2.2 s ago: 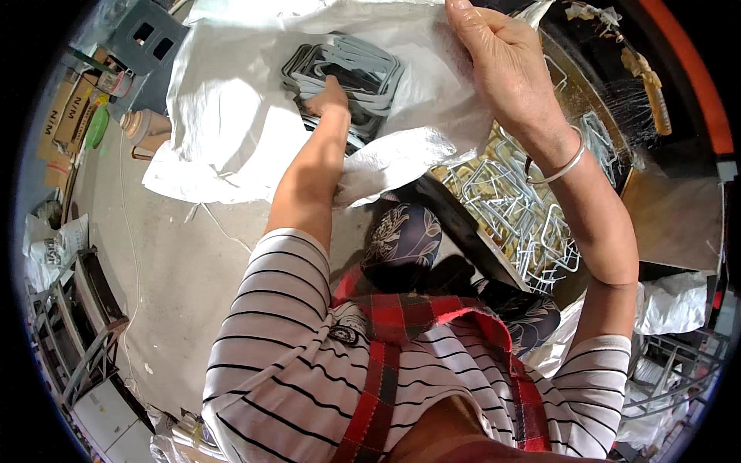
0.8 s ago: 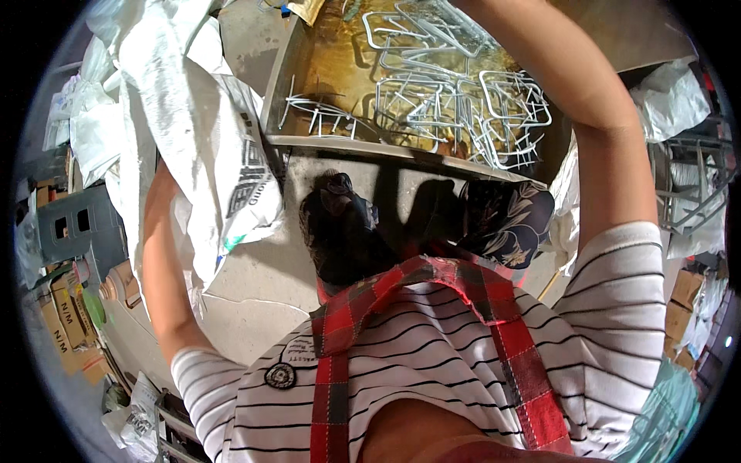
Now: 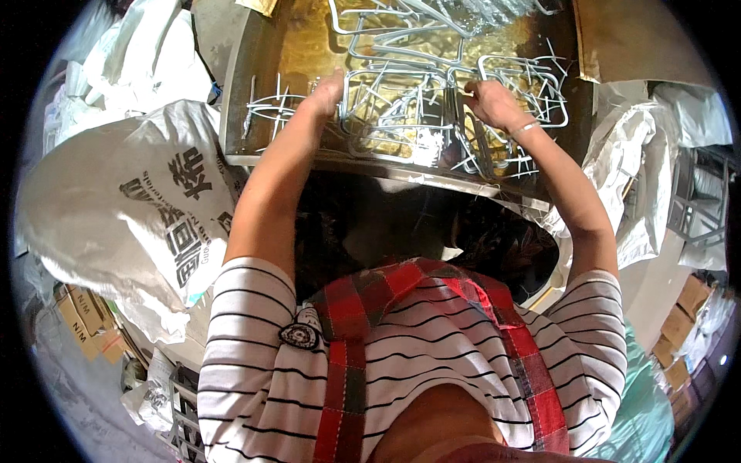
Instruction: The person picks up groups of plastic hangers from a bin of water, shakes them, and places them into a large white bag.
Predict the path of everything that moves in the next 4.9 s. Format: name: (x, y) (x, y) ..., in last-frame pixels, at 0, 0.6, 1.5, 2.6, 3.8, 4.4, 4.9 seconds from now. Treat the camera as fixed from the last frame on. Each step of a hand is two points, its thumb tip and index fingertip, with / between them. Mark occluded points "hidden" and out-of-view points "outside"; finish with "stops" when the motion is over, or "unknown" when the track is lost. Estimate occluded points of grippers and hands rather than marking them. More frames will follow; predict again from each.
bundle of gray plastic hangers: (394, 104) (433, 102) (346, 93) (390, 121) (399, 113) (386, 101) (384, 100)
left hand: (345, 65)/(346, 76) (407, 90)/(413, 83) (358, 41)/(355, 51) (380, 54)/(379, 71) (381, 55)/(402, 66) (381, 54)/(394, 61) (366, 48)/(382, 55)
right hand: (467, 99)/(470, 92) (461, 72)/(461, 54) (543, 19)/(546, 22) (444, 76)/(435, 69) (413, 94)/(416, 67) (409, 95)/(419, 58) (425, 133)/(432, 68)

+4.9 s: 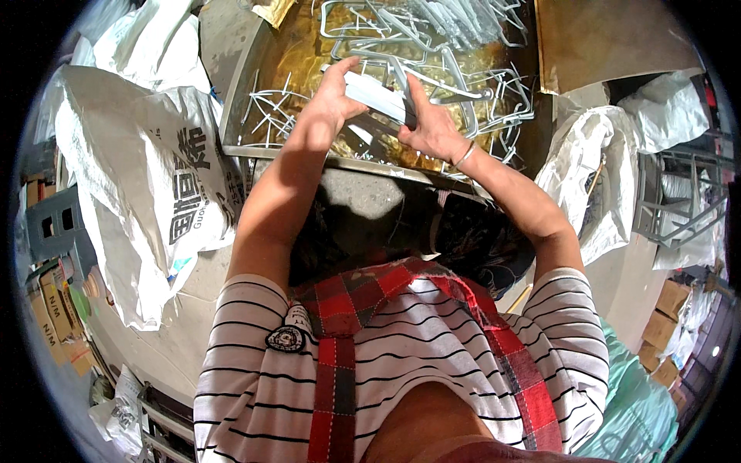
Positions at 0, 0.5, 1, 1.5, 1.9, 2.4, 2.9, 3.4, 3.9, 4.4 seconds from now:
bundle of gray plastic hangers: (376, 95) (323, 69) (405, 84) (349, 71) (363, 65) (328, 45) (400, 83) (341, 71) (374, 98) (371, 85)
left hand: (361, 59)/(372, 68) (299, 26)/(308, 27) (433, 62)/(428, 53) (347, 26)/(347, 31) (329, 25)/(338, 32) (341, 29)/(339, 20) (410, 60)/(408, 64) (353, 46)/(348, 48) (387, 78)/(385, 83) (388, 63)/(391, 64)
right hand: (406, 129)/(414, 76) (477, 113)/(467, 84) (446, 55)/(435, 40) (442, 85)/(439, 64) (429, 75)/(424, 72) (513, 69)/(511, 52) (455, 55)/(457, 37) (490, 122)/(493, 119) (468, 77)/(471, 76) (404, 91)/(406, 60)

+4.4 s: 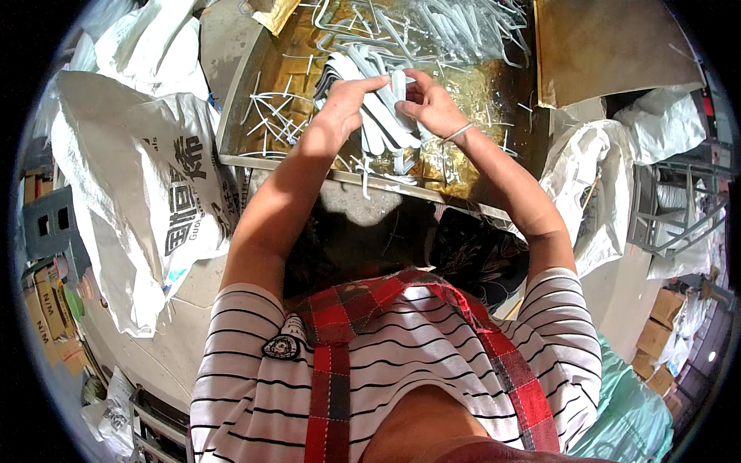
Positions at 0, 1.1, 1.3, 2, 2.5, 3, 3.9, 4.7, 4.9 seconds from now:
bundle of gray plastic hangers: (368, 98) (276, 57) (270, 71) (249, 71) (299, 52) (298, 59) (245, 91) (323, 83) (303, 74)
left hand: (385, 76)/(388, 77) (319, 61)/(302, 68) (297, 50)/(294, 53) (281, 46)/(274, 49) (356, 68)/(333, 83) (355, 69)/(329, 78) (254, 58)/(249, 60) (310, 44)/(318, 45) (298, 42)/(295, 40)
right hand: (400, 106)/(403, 73) (449, 21)/(460, 27) outside/(410, 5) (414, 102)/(423, 102) (440, 78)/(450, 76) (437, 46)/(449, 47) (350, 88)/(356, 84) (370, 96)/(376, 95) (431, 110)/(434, 105)

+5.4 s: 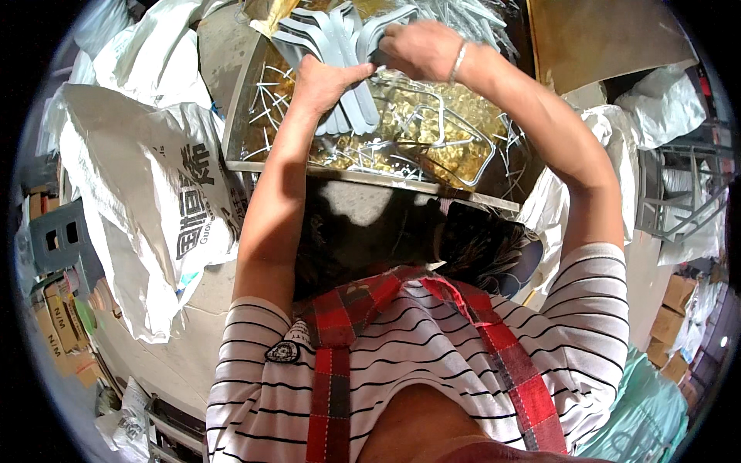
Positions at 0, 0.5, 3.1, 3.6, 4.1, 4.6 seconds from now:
bundle of gray plastic hangers: (336, 64) (311, 77) (321, 63) (327, 90) (391, 74) (395, 85)
left hand: (368, 66)/(354, 60) (298, 37)/(305, 39) (321, 39)/(311, 37) (355, 69)/(347, 80) (409, 130)/(409, 105) (380, 87)/(384, 85)
right hand: (397, 67)/(397, 52) (390, 90)/(402, 89) (409, 109)/(406, 103) (443, 167)/(424, 130) (434, 50)/(415, 53) (451, 71)/(437, 68)

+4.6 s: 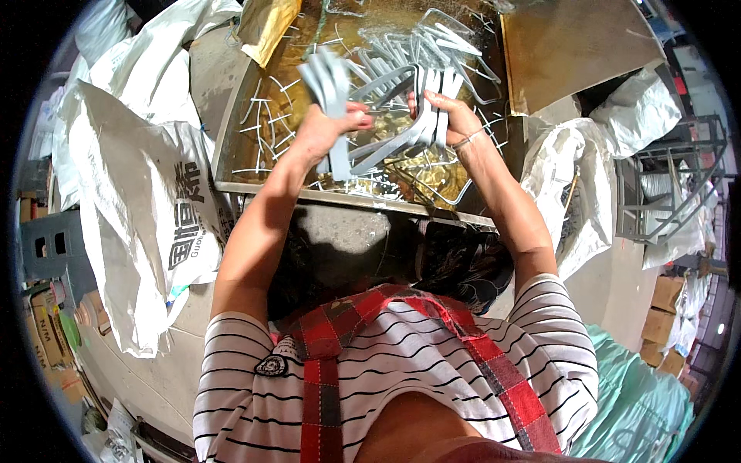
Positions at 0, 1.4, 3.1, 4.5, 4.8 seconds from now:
large white woven bag with black print: (145, 214) (145, 214) (155, 243) (124, 243) (122, 241)
bundle of gray plastic hangers: (376, 110) (342, 124) (120, 87) (152, 219) (145, 224)
left hand: (362, 111)/(366, 110) (326, 91)/(343, 83) (133, 357)/(136, 368) (49, 343)/(42, 321) unknown
right hand: (428, 95)/(415, 93) (382, 198)/(367, 188) unknown

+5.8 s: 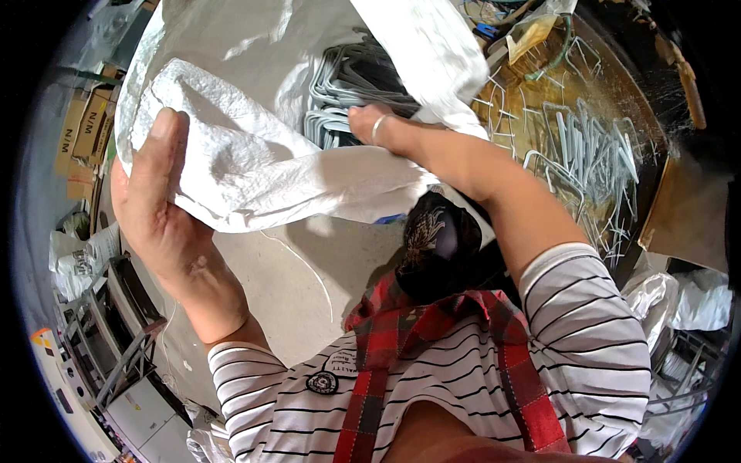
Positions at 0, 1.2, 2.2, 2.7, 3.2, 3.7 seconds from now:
large white woven bag with black print: (295, 122) (352, 99) stops
bundle of gray plastic hangers: (336, 125) (395, 98) (395, 98) (395, 98) (395, 98) hidden
bundle of gray plastic hangers: hidden hidden (537, 175) (546, 175) (525, 158) (527, 139)
left hand: (139, 131)/(152, 106) (562, 155)/(557, 149) (550, 145)/(542, 153) (553, 135)/(548, 148) (534, 136)/(531, 136) (536, 130)/(525, 123)
right hand: (358, 132)/(359, 121) (557, 166)/(554, 159) (577, 219)/(581, 215) (587, 192)/(596, 195) (572, 147)/(588, 139) (555, 139)/(570, 127)

